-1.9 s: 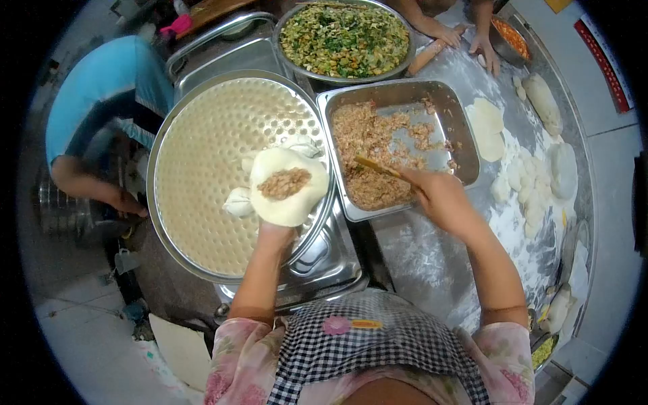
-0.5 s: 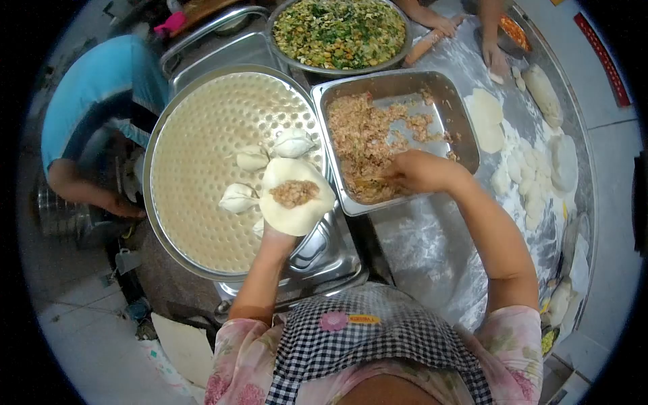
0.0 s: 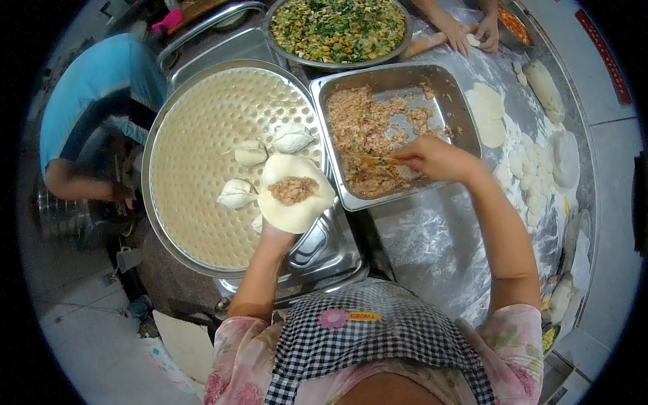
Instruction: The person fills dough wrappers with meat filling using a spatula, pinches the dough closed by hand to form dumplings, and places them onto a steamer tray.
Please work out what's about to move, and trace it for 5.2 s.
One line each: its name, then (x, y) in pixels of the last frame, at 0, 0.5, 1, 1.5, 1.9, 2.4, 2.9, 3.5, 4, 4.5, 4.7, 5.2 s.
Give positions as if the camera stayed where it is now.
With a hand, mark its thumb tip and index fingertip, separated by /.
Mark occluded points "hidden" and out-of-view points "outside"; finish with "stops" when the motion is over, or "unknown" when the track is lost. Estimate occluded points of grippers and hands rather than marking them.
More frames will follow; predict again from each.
wooden spatula: (383, 160) (395, 182) (380, 179) (379, 156) (392, 182) (376, 199) (391, 175) (407, 199) (378, 215) (432, 204) stops
dough wrapper / dumpling: (295, 192) (303, 191) (347, 179) (357, 176) (284, 178) (322, 220) (330, 213) (333, 207) (339, 178) (396, 219) (401, 227) (375, 244)
left hand: (327, 193)/(324, 186) (336, 195)/(333, 196) (380, 202)/(369, 153) (392, 192)/(391, 162) (307, 190)/(292, 153) (346, 222)/(339, 211) (354, 240)/(345, 188) (368, 227)/(350, 183) (357, 181)/(340, 148) (403, 249)/(397, 196) (403, 266)/(398, 210) (354, 258)/(359, 210)
right hand: (409, 164)/(393, 155) (417, 183)/(398, 178) (421, 198)/(392, 181) (443, 180)/(415, 158) (433, 188)/(416, 179) (418, 215)/(393, 199) (413, 205)/(400, 184) (445, 253)/(434, 227) (413, 247)/(396, 230) (391, 240)/(398, 197) (409, 248)/(415, 209) (390, 257)/(398, 231)

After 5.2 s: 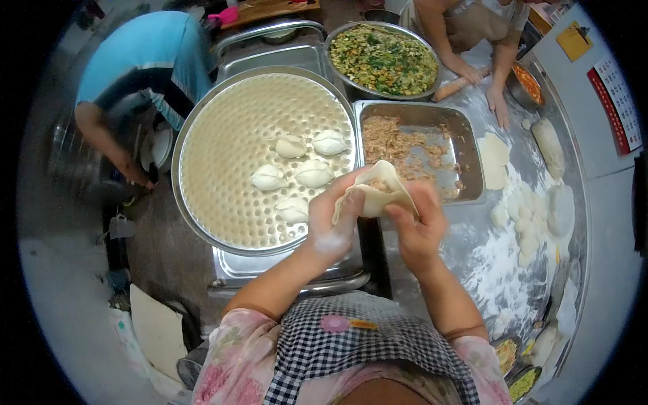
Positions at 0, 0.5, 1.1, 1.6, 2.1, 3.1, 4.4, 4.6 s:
dough wrapper / dumpling: (377, 192) (361, 201) (344, 218) (316, 230) (288, 244) (248, 231) (260, 229) (260, 229)
left hand: (361, 191)/(366, 170) (348, 204)/(358, 184) (327, 214)/(333, 203) (316, 240)/(315, 217) (280, 240)/(290, 228) (232, 229)/(228, 213) (239, 219)/(246, 206) (273, 169)/(283, 143)
right hand: (387, 206)/(395, 186) (377, 206)/(377, 197) (344, 220)/(347, 206) (325, 227)/(334, 224) (279, 238)/(274, 215) (261, 243)/(256, 217) (276, 242)/(278, 223) (347, 244)/(355, 229)

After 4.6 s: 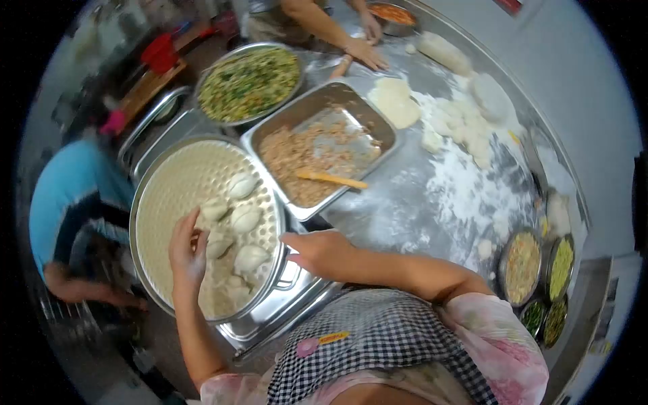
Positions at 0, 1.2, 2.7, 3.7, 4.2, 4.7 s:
wooden spatula: (330, 179) hidden (339, 175) (322, 164) (313, 168) (304, 161)
dough wrapper / dumpling: hidden (407, 85) (282, 224) (276, 212) (283, 176) (256, 178)
left hand: (203, 236)/(197, 211) (405, 102)/(399, 95) (303, 221)/(306, 210) (294, 209)/(298, 199) (309, 176)/(285, 150) (281, 171)/(262, 153)
right hand: (291, 258)/(291, 243) (462, 195)/(457, 190) (352, 166)/(353, 167) (335, 167)/(327, 168) (354, 172)/(322, 163) (349, 161)/(323, 154)

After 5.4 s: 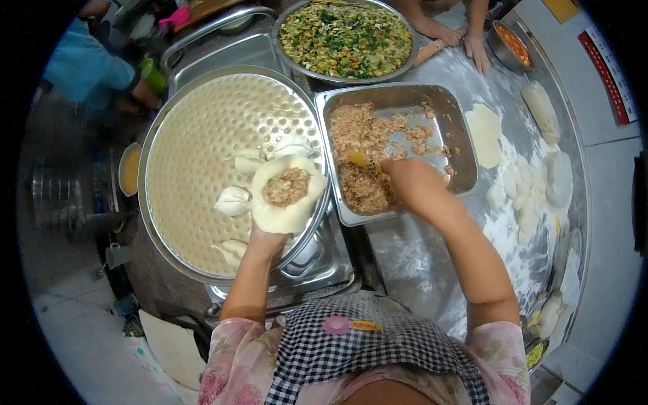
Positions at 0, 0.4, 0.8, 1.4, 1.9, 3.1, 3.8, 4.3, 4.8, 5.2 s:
wooden spatula: (373, 166) (367, 169) (370, 187) (362, 178) hidden (382, 180) stops
dough wrapper / dumpling: (287, 192) (297, 186) (308, 181) (318, 184) (359, 196) (363, 271) (297, 288) (261, 303) (189, 266) (200, 257)
left hand: (319, 184)/(309, 171) (329, 182)/(325, 170) (338, 193)/(315, 149) (350, 199)/(334, 152) (366, 221)/(364, 165) (353, 285)/(362, 256) (285, 291)/(293, 273) (244, 297)/(258, 289) (169, 260)/(161, 241) (189, 257)/(187, 250)
right hand: (398, 179)/(390, 173) (399, 189)/(382, 168) (412, 218)/(393, 196) (403, 225)/(380, 200) (368, 223)/(383, 165) (364, 285)/(379, 271) (287, 313)/(280, 262) (248, 298)/(244, 285) (194, 280)/(190, 252) (202, 272)/(205, 261)

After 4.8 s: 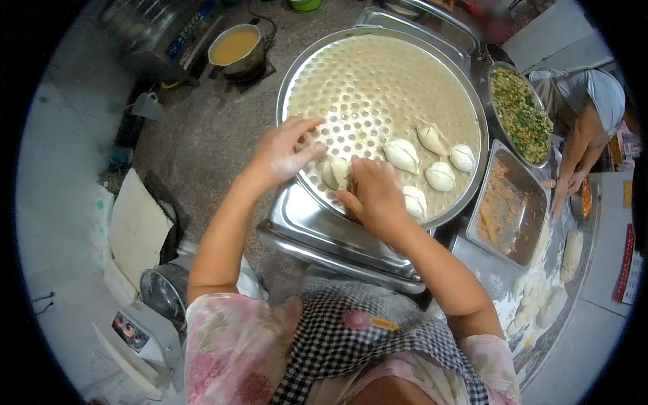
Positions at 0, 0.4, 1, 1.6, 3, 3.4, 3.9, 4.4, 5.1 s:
wooden spatula: (490, 227) (490, 227) (490, 227) (490, 227) (490, 227) (490, 227) (490, 227) (490, 227) (482, 209)
dough wrapper / dumpling: hidden hidden hidden (563, 259) (540, 225) (543, 228) (546, 286) (531, 292) (461, 247)
left hand: (322, 149)/(323, 125) (324, 163)/(330, 155) (324, 170)/(337, 165) (546, 260)/(547, 254) (543, 219)/(544, 207) (545, 227)/(548, 218) (555, 287)/(555, 278) (540, 247)/(543, 272) (464, 247)/(466, 246)
right hand: (342, 190)/(357, 162) (338, 187)/(348, 181) (400, 215)/(407, 192) (499, 329)/(505, 320) (503, 319)/(503, 313) (503, 318)/(503, 312) (541, 306)/(536, 294) (535, 296)/(532, 286) (490, 220)/(492, 218)

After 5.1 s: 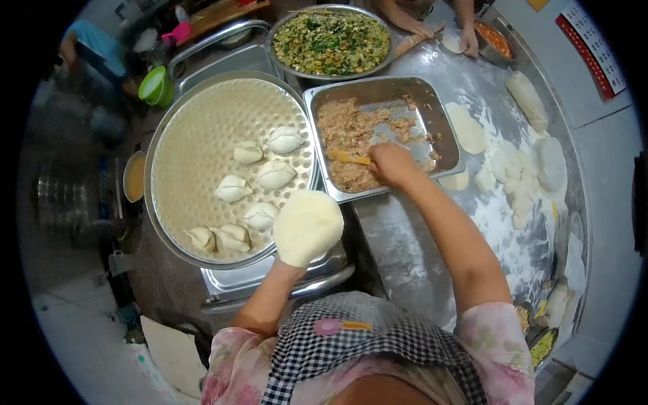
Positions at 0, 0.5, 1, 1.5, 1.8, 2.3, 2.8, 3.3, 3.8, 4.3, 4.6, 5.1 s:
wooden spatula: (356, 159) (449, 155) (387, 185) (382, 187) (398, 174) (368, 170) (375, 181) (369, 183) (378, 168) (377, 187) (367, 173) (357, 178)
dough wrapper / dumpling: (307, 227) (317, 199) (315, 198) (298, 209) (318, 189) (329, 156) (292, 181) (300, 193) (312, 179) (342, 173) (338, 173) (325, 164)
left hand: (327, 219)/(328, 217) (330, 205)/(328, 180) (334, 205)/(331, 184) (316, 208)/(320, 193) (343, 178)/(342, 174) (346, 166)/(331, 131) (306, 186)/(294, 162) (317, 203)/(305, 175) (331, 177)/(328, 154) (361, 199)/(350, 143) (358, 198)/(352, 145) (350, 185)/(334, 134)
right hand: (374, 162)/(377, 158) (456, 149)/(458, 149) (390, 173)/(394, 174) (390, 175)/(393, 181) (412, 169)/(400, 170) (420, 182)/(392, 159) (399, 174)/(395, 173) (388, 179)/(383, 177) (400, 173)/(388, 157) (429, 199)/(398, 180) (418, 191)/(390, 170) (406, 196)/(379, 173)

